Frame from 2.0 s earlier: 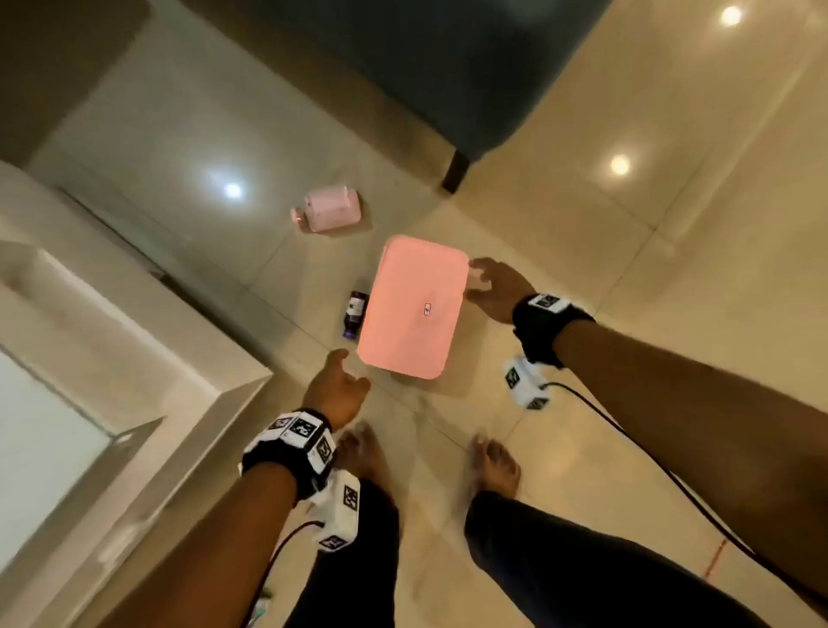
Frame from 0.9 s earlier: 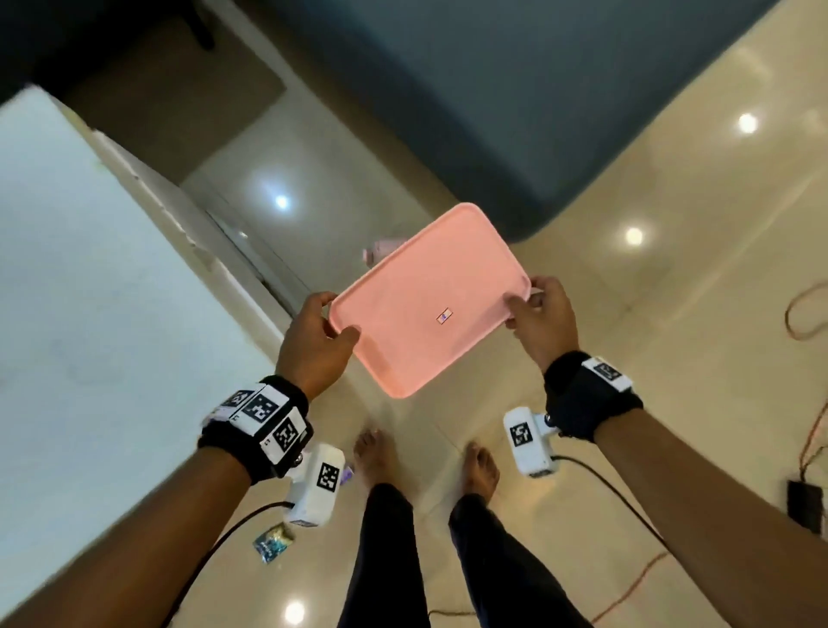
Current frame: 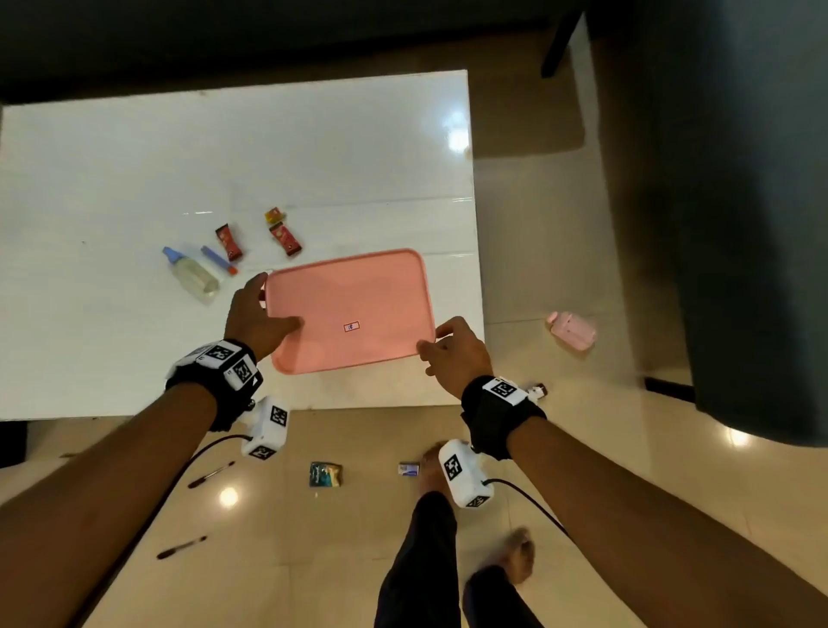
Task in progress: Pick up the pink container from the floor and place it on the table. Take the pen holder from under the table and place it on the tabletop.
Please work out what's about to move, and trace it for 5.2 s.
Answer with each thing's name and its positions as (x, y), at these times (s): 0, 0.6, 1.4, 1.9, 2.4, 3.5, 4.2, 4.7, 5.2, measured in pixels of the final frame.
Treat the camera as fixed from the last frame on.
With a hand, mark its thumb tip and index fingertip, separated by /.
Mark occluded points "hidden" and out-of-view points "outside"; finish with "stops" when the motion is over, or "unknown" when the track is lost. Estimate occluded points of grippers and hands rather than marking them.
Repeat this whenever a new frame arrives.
small pink-lidded container: (574, 331) (574, 331) (575, 329) (556, 345) (561, 359) (581, 259) (396, 214) stops
left hand: (301, 324)/(266, 279) (527, 363)/(529, 353) (563, 325)/(548, 306) (547, 343)/(542, 326) (570, 346)/(552, 346) (548, 305)/(533, 276) (381, 418)/(364, 380) (372, 426)/(369, 407) (299, 506)/(298, 496)
right hand: (418, 342)/(435, 340) (538, 398)/(540, 402) (586, 314)/(591, 323) (556, 356)/(567, 350) (556, 371)/(565, 360) (585, 302)/(577, 239) (420, 248)/(408, 187) (452, 383)/(449, 377) (323, 468)/(325, 466)

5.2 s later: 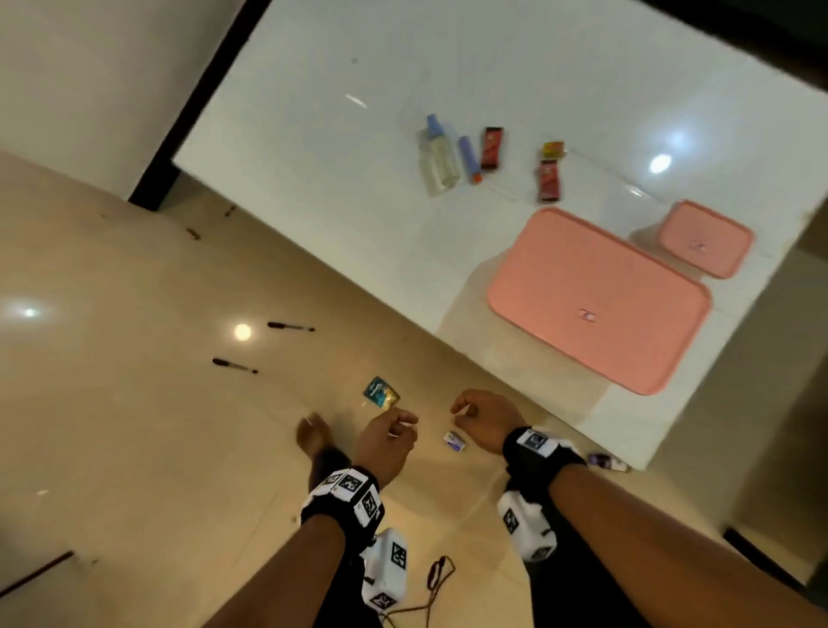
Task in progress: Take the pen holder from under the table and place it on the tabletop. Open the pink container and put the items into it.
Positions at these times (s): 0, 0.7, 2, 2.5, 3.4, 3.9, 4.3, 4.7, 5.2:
large pink lid: (599, 299) (599, 299) (599, 299) (599, 299) (577, 302) (577, 303) (582, 299) (631, 302) (677, 307)
black mesh pen holder: hidden (326, 232) (455, 230) stops
left hand: (412, 434)/(418, 426) (268, 328)/(275, 329) (379, 277)/(372, 213) (414, 315)/(417, 289) (531, 308)/(518, 264) (536, 311)/(522, 270) (539, 311)/(525, 267) (551, 302)/(553, 256) (619, 258)/(629, 250)
right hand: (452, 417)/(451, 416) (307, 263)/(333, 240) (434, 262)/(446, 262) (498, 311)/(510, 294) (566, 289)/(563, 213) (568, 289)/(554, 210) (573, 283)/(553, 201) (632, 222)/(615, 189) (793, 294)/(793, 287)

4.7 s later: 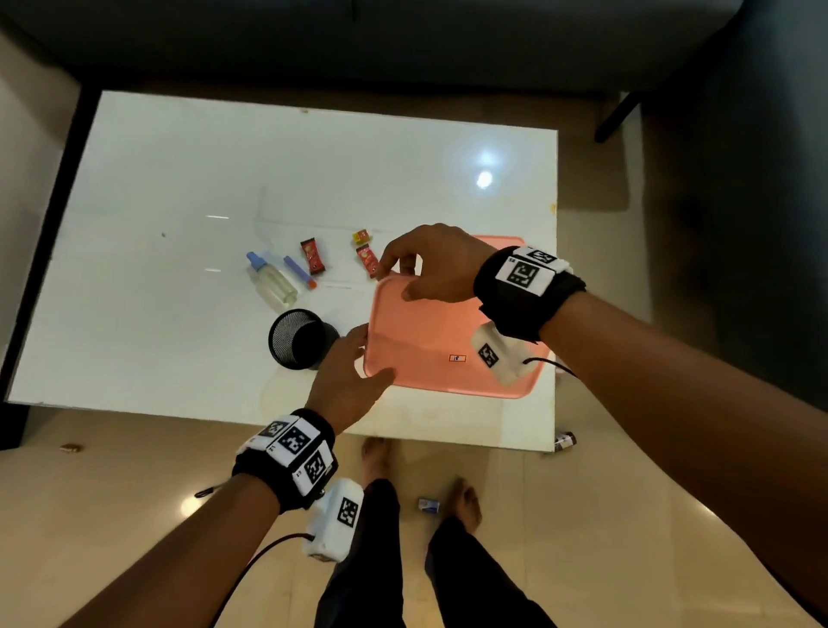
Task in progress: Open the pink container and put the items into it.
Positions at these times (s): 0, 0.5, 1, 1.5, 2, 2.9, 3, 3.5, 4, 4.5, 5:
large pink lid: (450, 337) (469, 332) (451, 167) (449, 169) (438, 176) stops
red snack packet: (312, 256) (312, 256) (312, 256) (312, 256) (312, 256) (312, 256) (312, 256) (324, 259) (326, 245) (360, 297) (394, 349)
red snack packet: (369, 262) (369, 262) (369, 262) (369, 262) (369, 262) (367, 260) (367, 261) (379, 262) (389, 269) (429, 298) (417, 363)
left hand: (391, 369)/(378, 331) (401, 325)/(407, 315) (399, 149)/(405, 129) (423, 194)/(440, 196) (412, 225)/(421, 222) (291, 255)/(291, 234) (302, 250)/(303, 229) (315, 252)/(317, 248) (312, 232)/(309, 231) (388, 325)/(393, 327) (388, 329)/(385, 314)
right hand: (406, 290)/(382, 272) (539, 282)/(539, 276) (532, 316)/(535, 309) (518, 310)/(518, 307) (517, 306)/(519, 303) (359, 256)/(382, 248) (357, 258)/(380, 254) (379, 263)/(384, 247) (385, 261)/(381, 253) (429, 283)/(431, 282) (410, 348)/(410, 349)

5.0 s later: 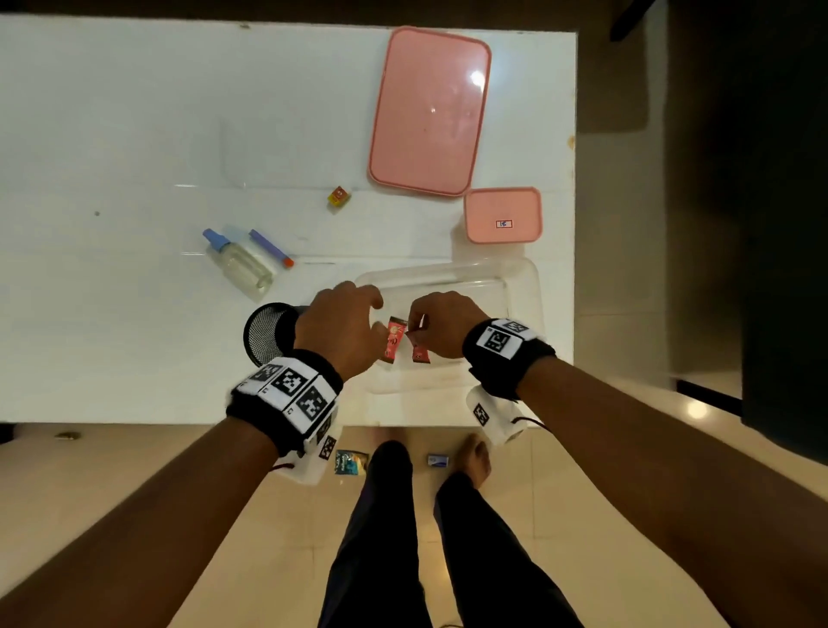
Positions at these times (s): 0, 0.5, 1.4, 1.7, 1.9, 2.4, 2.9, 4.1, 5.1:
red snack packet: (420, 347) (405, 350) (411, 351) (404, 350) stops
clear spray bottle with blue cap: (239, 263) (239, 263) (239, 263) (239, 263) (239, 263) (239, 263) (226, 241) (420, 349) (416, 329)
blue tube with orange tip: (272, 247) (272, 247) (272, 247) (272, 247) (272, 247) (272, 248) (265, 212) hidden (414, 343)
left hand: (385, 320)/(380, 300) (370, 379)/(359, 336) (376, 373)/(369, 334) (378, 369)/(367, 334) (340, 364)/(338, 335) (212, 256)/(191, 239) (246, 245)/(213, 213) (444, 364)/(411, 291) (366, 359)/(357, 305)
right hand: (411, 334)/(411, 333) (399, 339)/(389, 324) (400, 341)/(411, 334) (396, 333)/(409, 326) (364, 324)/(377, 321) (256, 240)/(259, 217) (252, 212)/(252, 185) (428, 355)/(409, 325) (419, 341)/(430, 300)

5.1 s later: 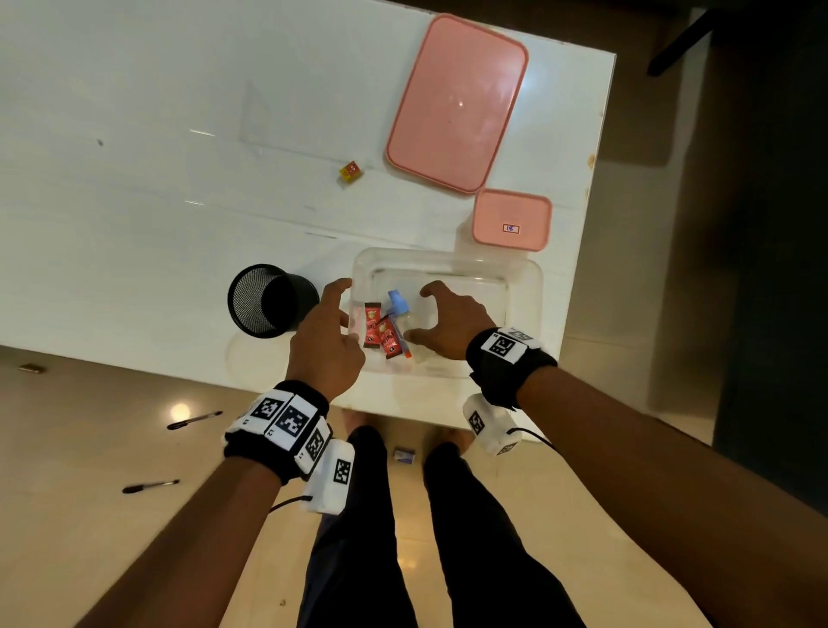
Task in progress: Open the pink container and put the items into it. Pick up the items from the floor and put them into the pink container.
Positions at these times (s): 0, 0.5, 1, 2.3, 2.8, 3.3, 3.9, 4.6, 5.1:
small yellow candy: (351, 172) (351, 172) (344, 172) (405, 293) (384, 296) stops
small dark bottle with purple cap: hidden hidden hidden hidden hidden (546, 414) (546, 414) (527, 416) (512, 426)
left hand: (349, 338)/(349, 283) (354, 339)/(348, 275) (294, 261)/(295, 236) (349, 354)/(340, 328) (354, 347)/(350, 321) (394, 430)/(395, 417) (543, 505)/(543, 501) (530, 432)/(513, 416) (516, 435)/(516, 424)
right hand: (405, 331)/(424, 292) (408, 327)/(422, 278) (337, 162)/(342, 147) (397, 304)/(394, 290) (399, 294)/(399, 280) (606, 408)/(605, 406) (583, 493)/(576, 486) (523, 426)/(525, 416) (533, 362)/(532, 335)

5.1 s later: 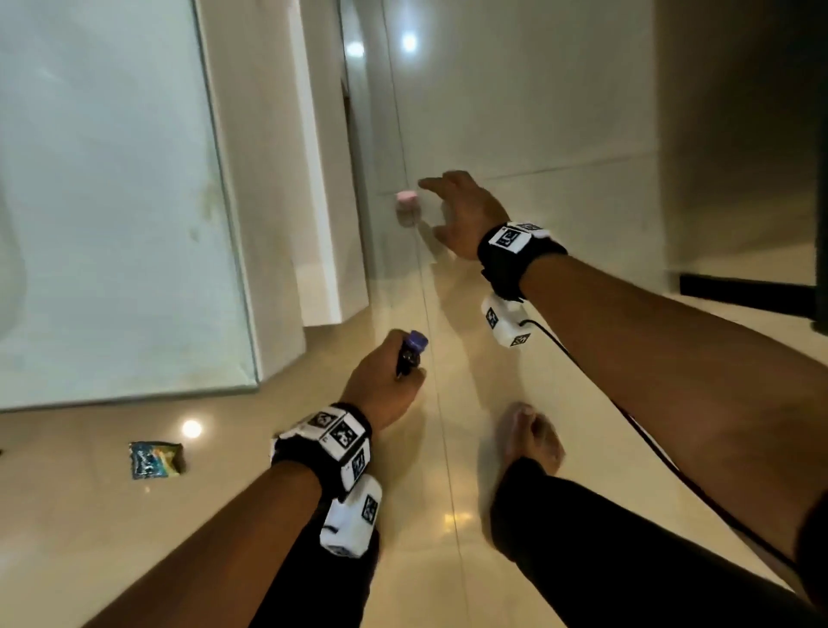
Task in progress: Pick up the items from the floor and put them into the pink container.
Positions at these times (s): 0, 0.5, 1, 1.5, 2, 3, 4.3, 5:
small dark bottle with purple cap: (410, 354) (384, 369) (262, 601) hidden hidden outside hidden hidden
tiny jar with pink cap: (408, 205) (452, 338) (569, 433) hidden outside outside outside hidden
left hand: (422, 367)/(419, 348) (399, 383)/(392, 361) outside/(291, 559) unknown
right hand: (438, 233)/(426, 186) (437, 347)/(442, 331) (465, 461)/(536, 411) unknown

